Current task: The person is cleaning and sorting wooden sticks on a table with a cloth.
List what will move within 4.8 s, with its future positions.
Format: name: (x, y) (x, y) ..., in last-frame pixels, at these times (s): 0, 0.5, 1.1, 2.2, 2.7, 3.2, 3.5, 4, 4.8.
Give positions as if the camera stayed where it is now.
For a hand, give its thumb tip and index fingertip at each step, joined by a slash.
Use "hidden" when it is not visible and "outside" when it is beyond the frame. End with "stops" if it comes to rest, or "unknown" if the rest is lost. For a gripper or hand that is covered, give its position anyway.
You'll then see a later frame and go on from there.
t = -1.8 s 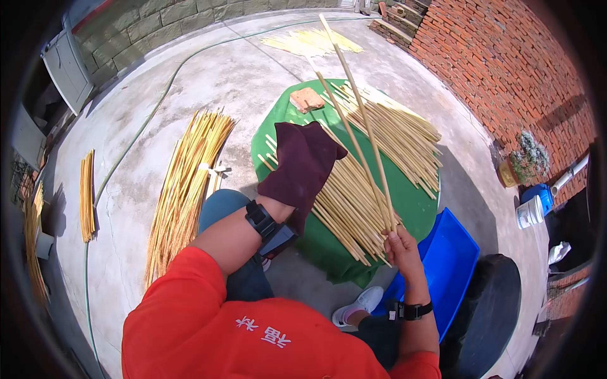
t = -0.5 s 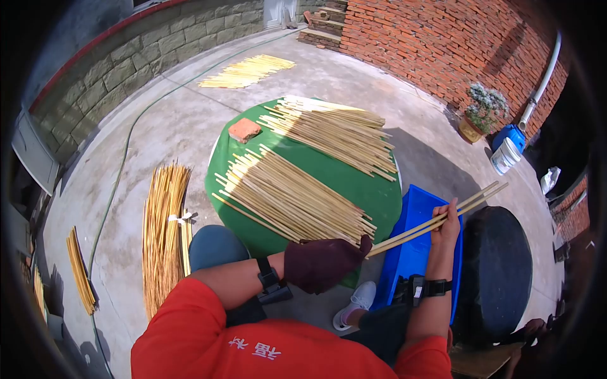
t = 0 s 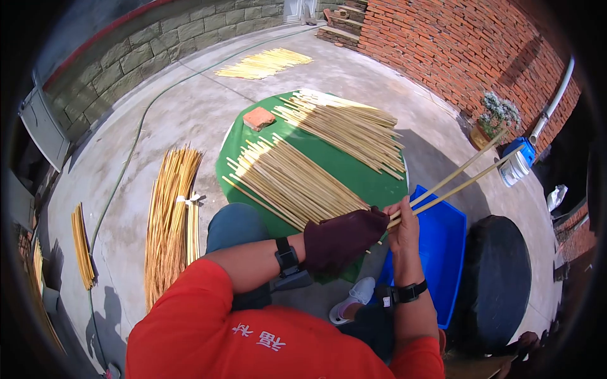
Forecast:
dark purple cloth: (343, 239) (323, 217) (312, 219) (290, 202) (273, 163) (278, 162) (272, 165) (276, 187) (294, 207)
pair of long wooden sticks: (438, 192) (463, 196) (301, 160) (315, 146) (315, 146) (315, 146) (315, 146) hidden hidden
small bunch of wooden sticks: hidden hidden hidden hidden (323, 121) (317, 121) (316, 133) (306, 142) (331, 163)
left hand: (366, 243)/(382, 221) (349, 211)/(358, 204) (334, 210)/(341, 209) (310, 191)/(310, 184) (301, 175)/(301, 165) (297, 162)/(293, 150) (293, 161)/(288, 152) (292, 161)/(294, 174) (320, 189)/(317, 198)
right hand: (409, 195)/(397, 210) (449, 196)/(441, 206) (345, 203)/(347, 198) (344, 191)/(348, 182) (365, 164)/(367, 153) (361, 167)/(362, 166) (368, 180)/(369, 178) (376, 196)/(384, 197) (385, 220)/(390, 224)

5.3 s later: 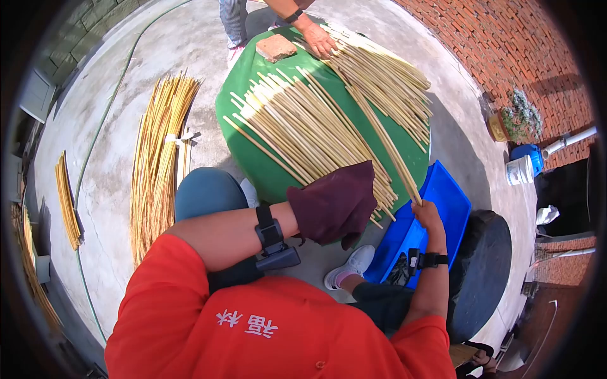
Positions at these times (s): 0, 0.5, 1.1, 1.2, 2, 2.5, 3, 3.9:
dark purple cloth: (334, 204) (342, 235) (351, 230) (349, 227) (334, 222) (331, 235) (334, 233) (330, 236)
small bunch of wooden sticks: (384, 137) (400, 159) (408, 185) (396, 176) (385, 134) (380, 129) (373, 133) (373, 133)
left hand: (367, 208)/(366, 204) (358, 246)/(371, 236) (382, 219)/(383, 225) (381, 217)/(379, 225) (364, 227)/(372, 211) (359, 240)/(366, 229) (345, 219)/(358, 203) (325, 212)/(342, 208)
right hand: (412, 202)/(414, 208) (423, 232)/(423, 237) (401, 222)/(404, 224) (399, 221)/(402, 222) (398, 185)/(404, 185) (397, 176)/(405, 164) (315, 162)/(328, 140) (317, 154)/(333, 134)

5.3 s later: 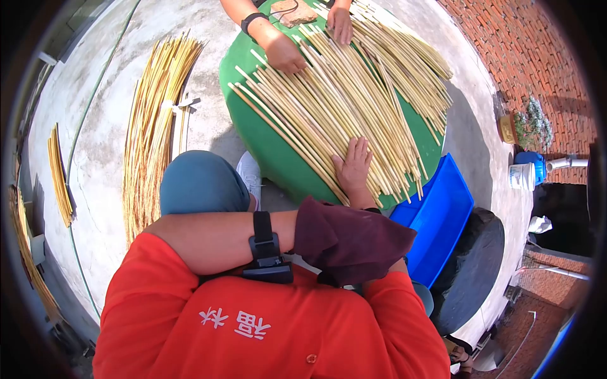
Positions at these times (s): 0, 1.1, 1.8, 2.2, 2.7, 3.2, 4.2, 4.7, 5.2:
dark purple cloth: (349, 242) (351, 242) (348, 242) (343, 245) (347, 252) (352, 257) (377, 245) (391, 252) (371, 250)
left hand: (350, 209)/(370, 209) (356, 211)/(376, 212) (358, 210)/(377, 215) (353, 219)/(371, 225) (368, 237)/(384, 227) (370, 261)/(390, 249) (395, 263)/(410, 250) (408, 258)/(422, 248) (386, 253)/(403, 244)

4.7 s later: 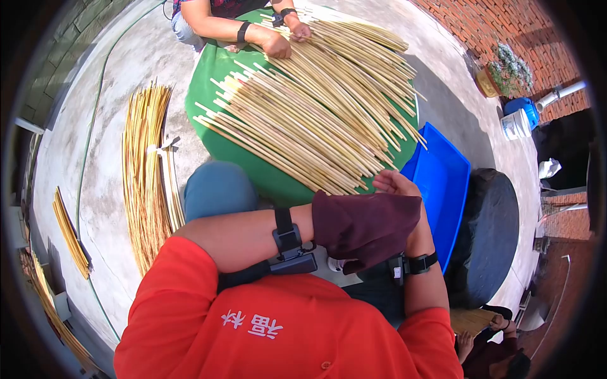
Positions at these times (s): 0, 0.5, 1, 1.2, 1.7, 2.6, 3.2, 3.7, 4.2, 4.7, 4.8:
dark purple cloth: (363, 227) (345, 230) hidden hidden hidden hidden (307, 216) (316, 220) (319, 221) stops
left hand: (382, 229)/(399, 216) (359, 229)/(379, 218) unknown
right hand: (397, 170)/(384, 172) (371, 173)/(361, 174) (327, 158)/(338, 140) (307, 153)/(326, 133) (307, 160)/(323, 137) (333, 133)/(337, 127) (333, 101)/(335, 98) (317, 89)/(317, 84) (318, 92)/(319, 87) (322, 123)/(324, 118) (326, 125)/(329, 120)

